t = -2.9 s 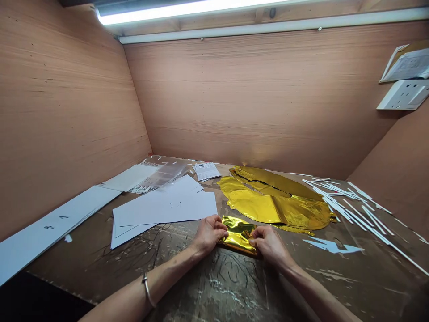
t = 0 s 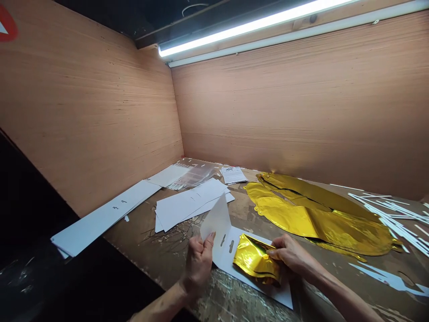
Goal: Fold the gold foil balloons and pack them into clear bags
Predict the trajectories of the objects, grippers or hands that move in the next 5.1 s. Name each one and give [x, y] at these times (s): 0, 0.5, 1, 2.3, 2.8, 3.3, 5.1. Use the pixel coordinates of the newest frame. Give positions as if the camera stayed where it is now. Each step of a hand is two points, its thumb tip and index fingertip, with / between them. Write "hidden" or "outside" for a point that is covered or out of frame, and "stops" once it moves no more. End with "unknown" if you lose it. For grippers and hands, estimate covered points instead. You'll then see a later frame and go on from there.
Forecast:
white folding packaging card: [229, 248] [262, 254] [261, 255] hidden hidden [274, 212] hidden
clear plastic bag: hidden hidden hidden [199, 170] [205, 190] [216, 227] [232, 241]
left hand: [214, 232]/[215, 238] [241, 268]/[256, 247] [257, 286]/[256, 249] [198, 175]/[199, 173] unknown
right hand: [270, 253]/[272, 259] [267, 248]/[264, 253] [268, 249]/[268, 253] unknown

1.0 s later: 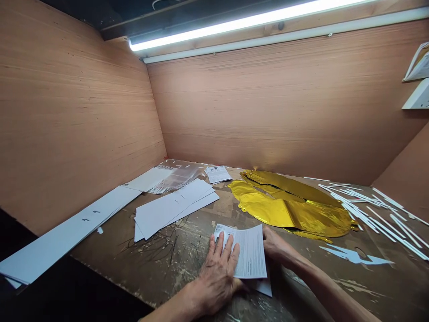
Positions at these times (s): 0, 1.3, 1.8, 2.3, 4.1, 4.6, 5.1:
white folding packaging card: [244, 252] hidden hidden [255, 209] hidden [241, 281] [245, 264]
clear plastic bag: hidden [183, 172] [189, 192] [200, 230] [217, 242] [211, 232] [228, 225]
left hand: [242, 283]/[241, 246] [182, 177]/[183, 175] unknown

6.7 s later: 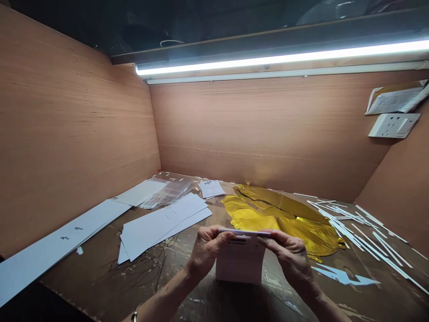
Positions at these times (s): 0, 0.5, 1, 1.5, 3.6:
white folding packaging card: [240, 256] [241, 254] [242, 251] [229, 248] [231, 242]
clear plastic bag: [240, 256] [241, 256] [242, 253] [231, 254] [231, 243]
left hand: [233, 234]/[237, 236] [231, 255]/[238, 254] [229, 255]/[237, 255] [224, 244]/[213, 227] [245, 273]/[244, 274]
right hand: [261, 239]/[257, 234] [257, 259]/[251, 257] [257, 258]/[251, 261] [260, 230]/[262, 226] [256, 233]/[251, 226]

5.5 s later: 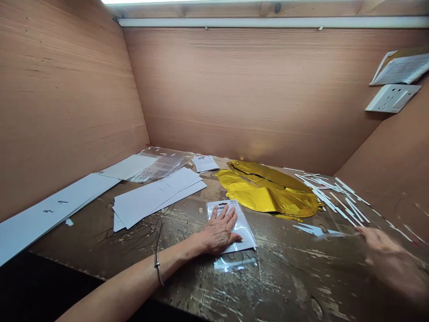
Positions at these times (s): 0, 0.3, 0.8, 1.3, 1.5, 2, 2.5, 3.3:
white folding packaging card: [231, 226] [231, 226] [231, 226] [229, 231] [229, 232] [225, 212] [207, 152] [203, 161]
clear plastic bag: [232, 235] [233, 232] [233, 232] [229, 231] [229, 232] [225, 212] [207, 152] [203, 161]
left hand: [242, 238]/[239, 215] [239, 248]/[241, 227] [229, 301]/[243, 240] [223, 251]/[227, 257] [224, 250]/[227, 247] [209, 224]/[213, 211] [199, 156]/[203, 155] [231, 162]/[233, 159]

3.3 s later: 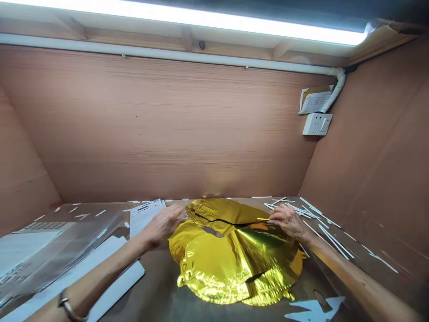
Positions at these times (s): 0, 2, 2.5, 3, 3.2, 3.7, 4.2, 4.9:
gold foil balloon: [235, 250] outside outside outside outside outside outside outside
left hand: [182, 219]/[186, 211] outside/[49, 320] [93, 293]/[97, 290] [100, 279]/[103, 276] outside unknown

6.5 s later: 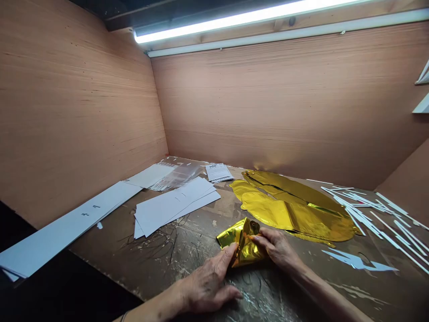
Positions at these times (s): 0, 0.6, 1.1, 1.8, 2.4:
gold foil balloon: [243, 243] [237, 244] [245, 238] [251, 240] [250, 236]
left hand: [238, 300]/[238, 246] [236, 304]/[244, 247] [238, 260]/[244, 247] [251, 268]/[248, 263] [234, 236]/[236, 239]
right hand: [255, 237]/[259, 247] [247, 235]/[249, 239] [255, 222]/[258, 224] [269, 261]/[263, 264] [265, 239]/[265, 248]

